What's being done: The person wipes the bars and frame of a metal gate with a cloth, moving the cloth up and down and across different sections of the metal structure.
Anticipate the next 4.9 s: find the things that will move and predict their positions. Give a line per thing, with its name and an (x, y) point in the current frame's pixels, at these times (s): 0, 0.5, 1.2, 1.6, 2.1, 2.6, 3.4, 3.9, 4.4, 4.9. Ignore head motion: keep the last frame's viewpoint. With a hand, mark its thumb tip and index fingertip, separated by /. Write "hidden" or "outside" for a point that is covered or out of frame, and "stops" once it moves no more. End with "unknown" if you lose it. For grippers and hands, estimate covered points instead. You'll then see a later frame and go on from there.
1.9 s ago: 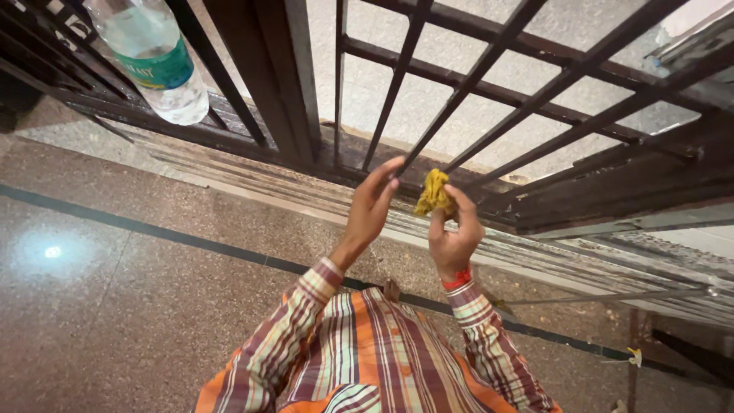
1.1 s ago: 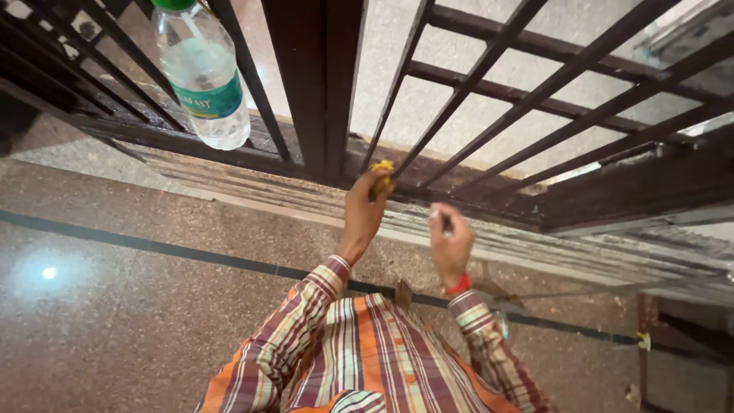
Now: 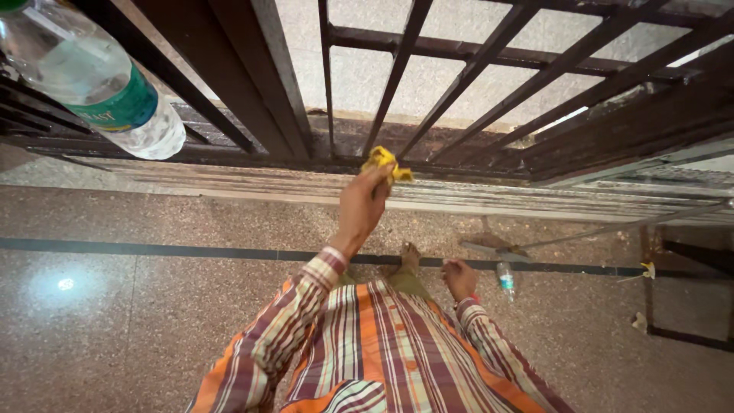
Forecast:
yellow cloth: (385, 164) (386, 155) (370, 147) (373, 147) (378, 143) (376, 143) (361, 132) (325, 87) (351, 167) (362, 106)
left hand: (388, 180)/(392, 163) (392, 177)/(393, 157) (362, 160)/(344, 134) (371, 159)/(363, 139) (378, 151)/(369, 131) (378, 152)/(369, 134) (358, 147)/(339, 128) (319, 104)/(292, 91) (353, 175)/(344, 166) (356, 116)/(336, 92)
right hand: (443, 254)/(440, 256) (436, 121)/(456, 89) (487, 127)/(512, 109) (561, 115)/(542, 111) (573, 118)/(555, 110) (567, 119)/(547, 112) (562, 117)/(539, 116) (547, 112)/(527, 113) (536, 110)/(518, 107) (539, 109)/(519, 113)

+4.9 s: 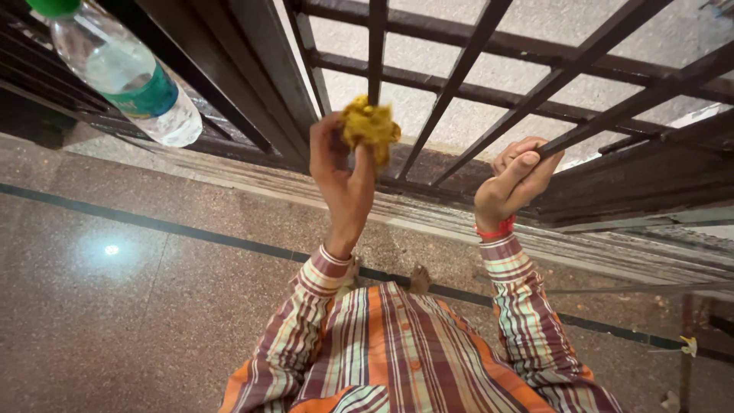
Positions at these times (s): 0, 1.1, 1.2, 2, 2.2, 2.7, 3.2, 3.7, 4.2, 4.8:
yellow cloth: (369, 127) (360, 131) (371, 126) (356, 127) (365, 127) (372, 120) (382, 186) (412, 158) (449, 162) (429, 193)
left hand: (363, 137)/(346, 112) (364, 136)/(352, 114) (360, 129)/(349, 111) (368, 141)/(350, 121) (379, 142)/(369, 127) (373, 137)/(365, 123) (392, 193)/(386, 187) (424, 166)/(415, 154) (453, 183)/(445, 163) (432, 206)/(434, 193)
right hand: (536, 150)/(520, 151) (536, 153)/(521, 150) (536, 152)/(520, 151) (529, 150)/(517, 148) (528, 151)/(516, 148) (529, 150)/(516, 151) (528, 150)/(515, 149) (525, 148)/(513, 149) (530, 155)/(515, 149) (524, 166)/(513, 154)

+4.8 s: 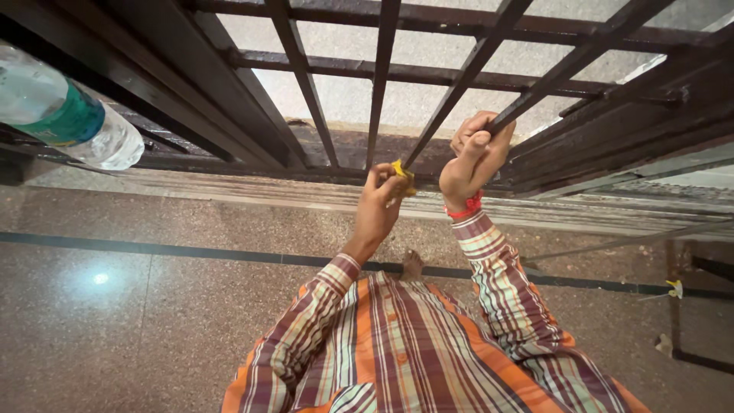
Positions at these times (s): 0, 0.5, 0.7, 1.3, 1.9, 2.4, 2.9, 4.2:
yellow cloth: (403, 177) (439, 153) (462, 172) (431, 167) (571, 131) (471, 184) (553, 160) (646, 155)
left hand: (408, 190)/(407, 176) (429, 167)/(426, 135) (446, 187)/(451, 154) (372, 122)/(375, 110) (371, 122)/(373, 120) stops
right hand: (484, 137)/(475, 126) (452, 185)/(493, 135) (452, 188)/(473, 173) (427, 179)/(428, 166) (563, 140)/(583, 124) (473, 187)/(478, 172) (550, 168)/(568, 151) (638, 168)/(679, 153)

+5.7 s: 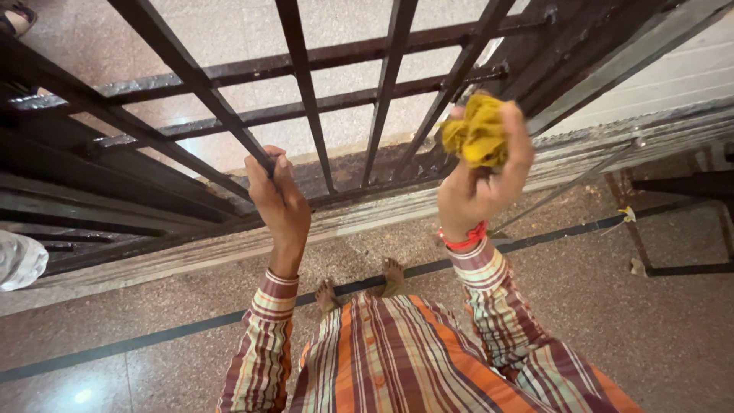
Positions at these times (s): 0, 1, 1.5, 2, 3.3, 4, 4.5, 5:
yellow cloth: (477, 132) (438, 139) (451, 123) (438, 132) (462, 138) (499, 128) (430, 176) (461, 138)
right hand: (468, 131)/(511, 109) (422, 156)/(421, 147) (453, 135)/(448, 117) (438, 140)/(452, 128) (440, 149)/(455, 131) (482, 135)/(510, 118) (423, 189)/(422, 171) (451, 147)/(449, 133)

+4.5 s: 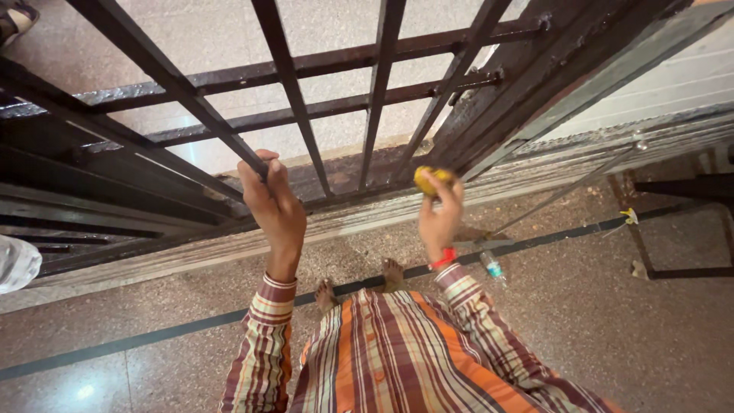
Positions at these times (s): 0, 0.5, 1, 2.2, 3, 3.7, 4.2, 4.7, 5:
yellow cloth: (432, 180) (464, 143) (394, 199) (371, 191) (342, 201) (317, 207) (364, 218) (382, 196) (397, 194)
right hand: (425, 193)/(425, 175) (454, 151)/(453, 138) (397, 208)/(386, 191) (370, 198)/(375, 176) (345, 209)/(335, 190) (319, 219)/(310, 193) (367, 227)/(363, 204) (368, 201)/(370, 188) (400, 202)/(407, 180)

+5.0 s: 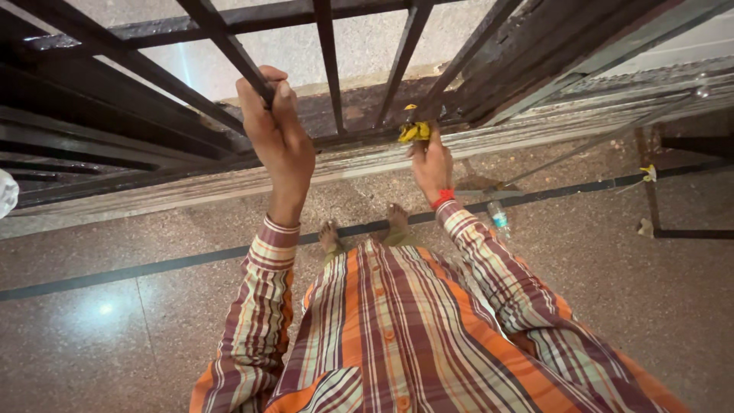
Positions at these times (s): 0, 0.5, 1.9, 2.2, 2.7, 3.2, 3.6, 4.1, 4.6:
yellow cloth: (415, 130) (364, 132) (446, 113) (449, 108) (449, 89) (457, 90) (457, 127) (366, 143) (333, 118)
right hand: (417, 138)/(427, 114) (372, 143)/(368, 134) (446, 129)/(449, 108) (455, 119)/(457, 104) (439, 121)/(454, 76) (450, 129)/(462, 90) (450, 145)/(448, 136) (379, 161)/(375, 126) (325, 161)/(330, 130)

